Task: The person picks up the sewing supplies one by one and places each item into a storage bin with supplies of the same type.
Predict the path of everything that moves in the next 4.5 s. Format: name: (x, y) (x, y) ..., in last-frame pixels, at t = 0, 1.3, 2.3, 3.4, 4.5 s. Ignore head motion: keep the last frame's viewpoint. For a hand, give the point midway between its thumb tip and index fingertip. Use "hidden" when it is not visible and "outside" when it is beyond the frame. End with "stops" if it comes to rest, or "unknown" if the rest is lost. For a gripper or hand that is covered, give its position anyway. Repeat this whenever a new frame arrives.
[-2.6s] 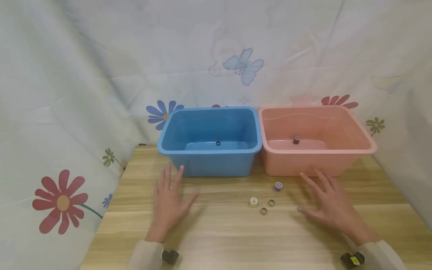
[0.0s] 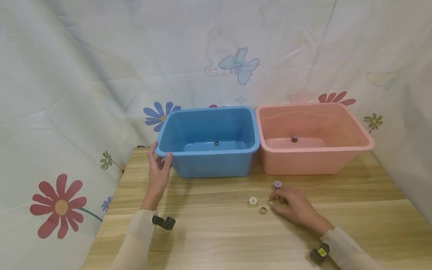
small bronze metal ring thimble: (271, 202) (272, 194) (269, 182) (249, 131) (221, 110)
right hand: (265, 201) (265, 194) (264, 183) (245, 136) (217, 114)

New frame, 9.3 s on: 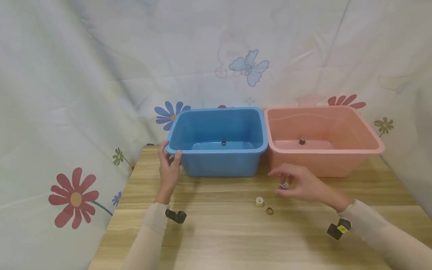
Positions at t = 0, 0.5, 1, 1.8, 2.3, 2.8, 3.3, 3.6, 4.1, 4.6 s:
small bronze metal ring thimble: (270, 211) (270, 211) (270, 211) (270, 211) (269, 210) (270, 211) (272, 211) (272, 209) (273, 203) (274, 196)
right hand: (267, 182) (265, 194) (263, 200) (264, 208) (264, 209) (264, 209) (265, 208) (266, 207) (266, 201) (267, 195)

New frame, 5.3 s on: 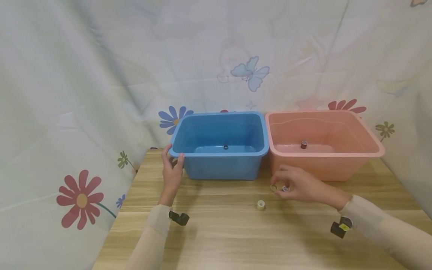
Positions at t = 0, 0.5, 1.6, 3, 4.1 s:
small bronze metal ring thimble: (273, 188) (271, 182) (265, 168) (238, 124) (231, 119)
right hand: (268, 188) (266, 183) (260, 169) (234, 127) (226, 122)

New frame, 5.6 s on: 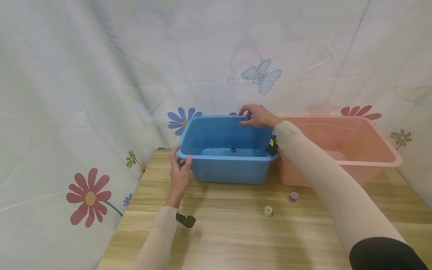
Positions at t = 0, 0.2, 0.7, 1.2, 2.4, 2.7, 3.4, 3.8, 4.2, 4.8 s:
right hand: (235, 120) (235, 121) (234, 122) (233, 121) (246, 130) (251, 135) (259, 146) (261, 154) (263, 170) (267, 184)

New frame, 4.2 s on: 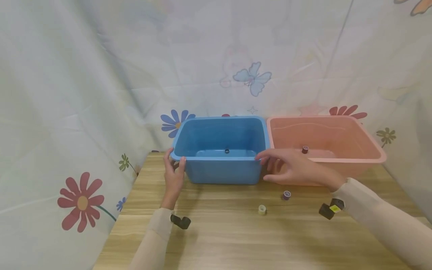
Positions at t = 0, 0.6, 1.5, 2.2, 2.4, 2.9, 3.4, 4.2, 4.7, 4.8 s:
pale yellow thread spool: (262, 210) (262, 210) (262, 210) (262, 210) (262, 210) (262, 210) (263, 210) (264, 207) (265, 199) (265, 198)
right hand: (255, 169) (259, 183) (255, 194) (252, 201) (253, 203) (253, 208) (255, 210) (256, 207) (257, 200) (258, 199)

